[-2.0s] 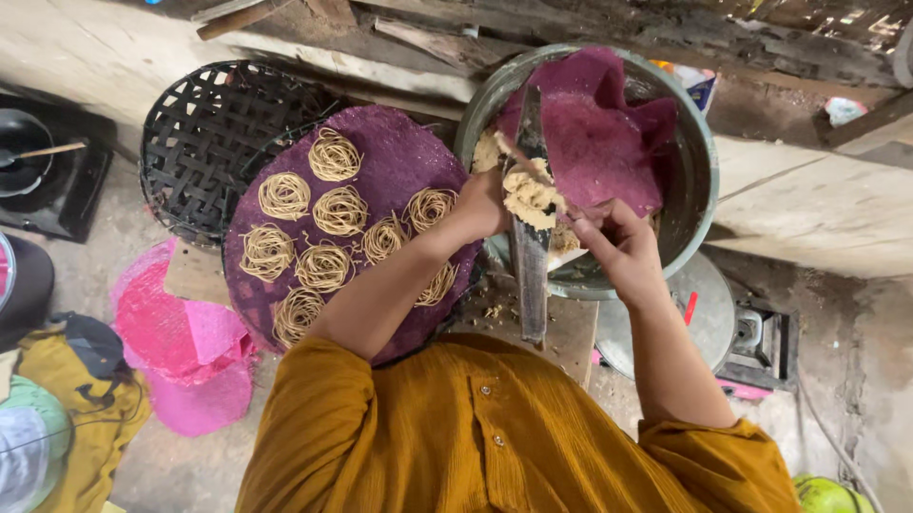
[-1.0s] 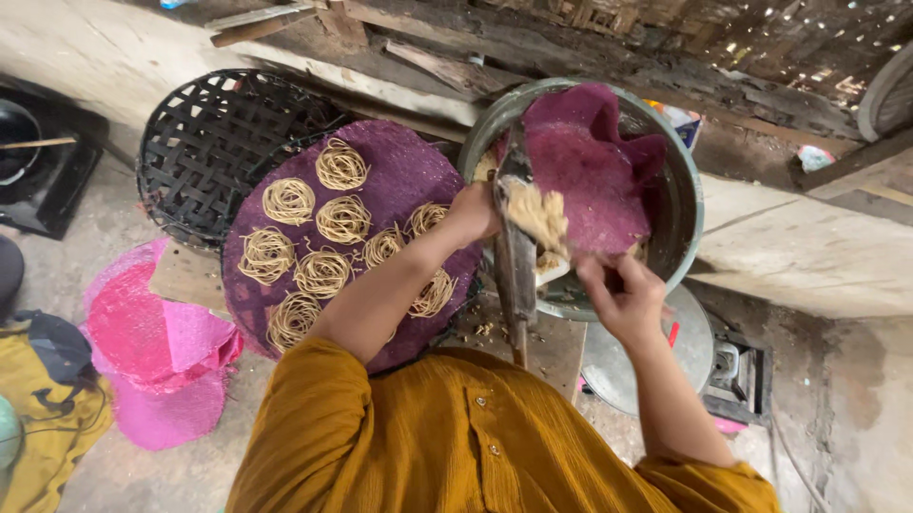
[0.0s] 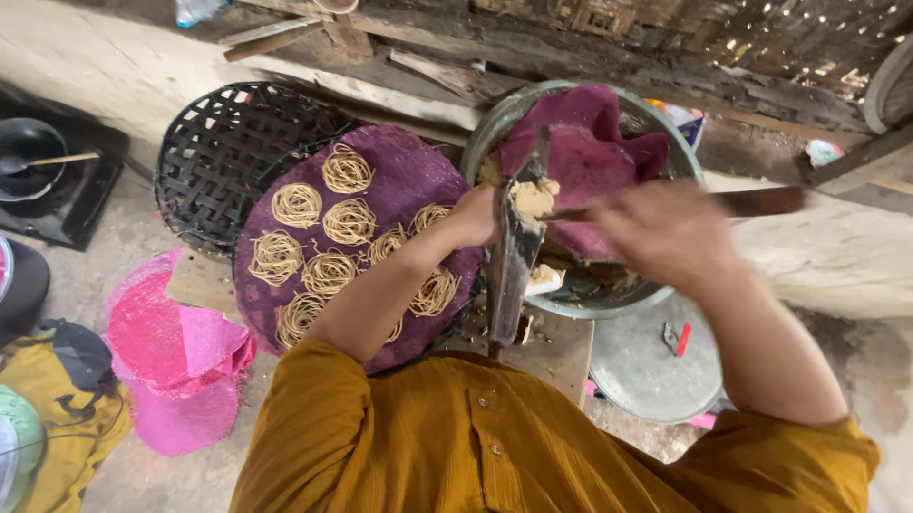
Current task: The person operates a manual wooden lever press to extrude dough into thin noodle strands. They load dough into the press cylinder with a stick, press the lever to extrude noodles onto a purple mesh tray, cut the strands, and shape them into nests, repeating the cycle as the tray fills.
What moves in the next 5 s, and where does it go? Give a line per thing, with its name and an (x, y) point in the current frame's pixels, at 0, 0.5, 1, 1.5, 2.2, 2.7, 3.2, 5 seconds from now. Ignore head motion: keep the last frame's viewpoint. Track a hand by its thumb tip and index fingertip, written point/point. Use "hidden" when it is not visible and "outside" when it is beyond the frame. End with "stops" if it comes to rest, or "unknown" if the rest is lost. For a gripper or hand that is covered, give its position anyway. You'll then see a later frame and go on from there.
wooden press bar with metal cylinder: (521, 221) (526, 212) (513, 201) (536, 216) (509, 175) (503, 171) (445, 115) hidden
wooden press bar with white plunger: (531, 279) (538, 267) (534, 263) (515, 269) (524, 247) (528, 255) (521, 252) hidden
dark wooden stick: (671, 207) (724, 187) (717, 192) (695, 188) (610, 241) (614, 259) (603, 231) (609, 271)
lump of pale dough: (532, 201) (534, 195) (525, 182) (544, 203) (523, 175) (508, 162) (444, 108) hidden
left hand: (514, 217)/(508, 216) (522, 208)/(513, 212) (511, 207)/(506, 208) (526, 217)/(518, 218) (515, 186)/(506, 183) (512, 185)/(515, 168) (471, 155)/(486, 130) unknown
right hand: (612, 221)/(608, 206) (665, 185)/(690, 185) (652, 190)/(670, 183) (610, 201)/(629, 205) (596, 233)/(615, 226) (611, 257)/(621, 251) (597, 238)/(606, 230) (544, 308)/(544, 300)

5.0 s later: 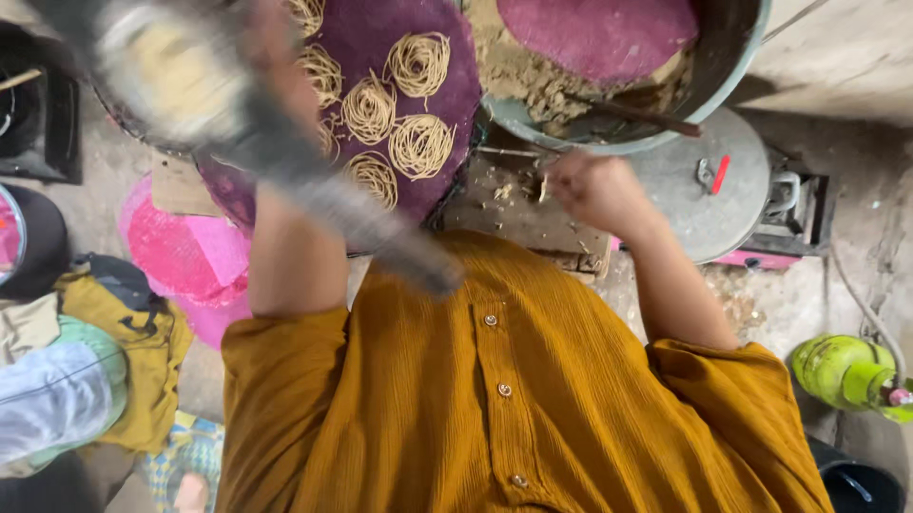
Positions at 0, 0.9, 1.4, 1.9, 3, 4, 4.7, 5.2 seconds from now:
wooden press bar with metal cylinder: hidden (121, 243) (115, 243) (66, 250) (16, 260) (259, 20) (446, 24) (464, 82)
wooden press bar with white plunger: hidden (363, 97) (363, 99) (352, 103) (274, 69) (505, 127) outside outside
purple mesh tray with noodle nests: (340, 107) (340, 107) (340, 107) (371, 118) (380, 89) (317, 126) stops
right hand: (562, 178)/(561, 169) (514, 187)/(520, 176) (520, 186)/(520, 177) (474, 142)/(470, 127) (533, 49)/(531, 57) (634, 50)/(461, 111) (489, 117)/outside (661, 118)/(528, 101)

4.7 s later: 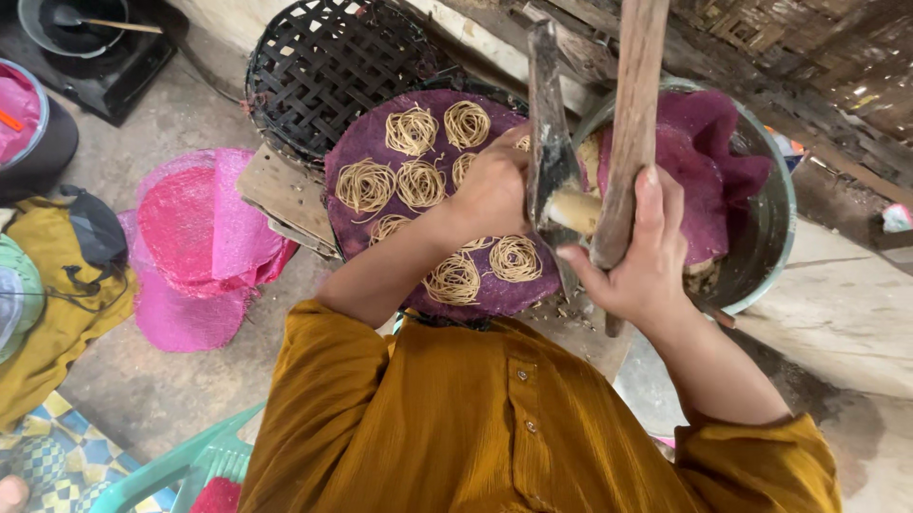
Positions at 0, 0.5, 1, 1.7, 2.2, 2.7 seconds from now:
wooden press bar with metal cylinder: (549, 178) (557, 222) (565, 188) (570, 194) (550, 198) (570, 187)
wooden press bar with white plunger: (628, 143) (661, 194) (619, 163) (623, 187) (602, 206) (619, 201)
left hand: (546, 201)/(555, 176) (529, 128)/(623, 1) (503, 2)/(559, 13) (490, 15)/(521, 42) (472, 37)/(503, 63) (557, 145)/(567, 157)
right hand: (565, 252)/(654, 172) (691, 306)/(591, 253) (665, 233)/(612, 219) (662, 271)/(636, 240) (640, 291)/(629, 261) (637, 282)/(624, 255)

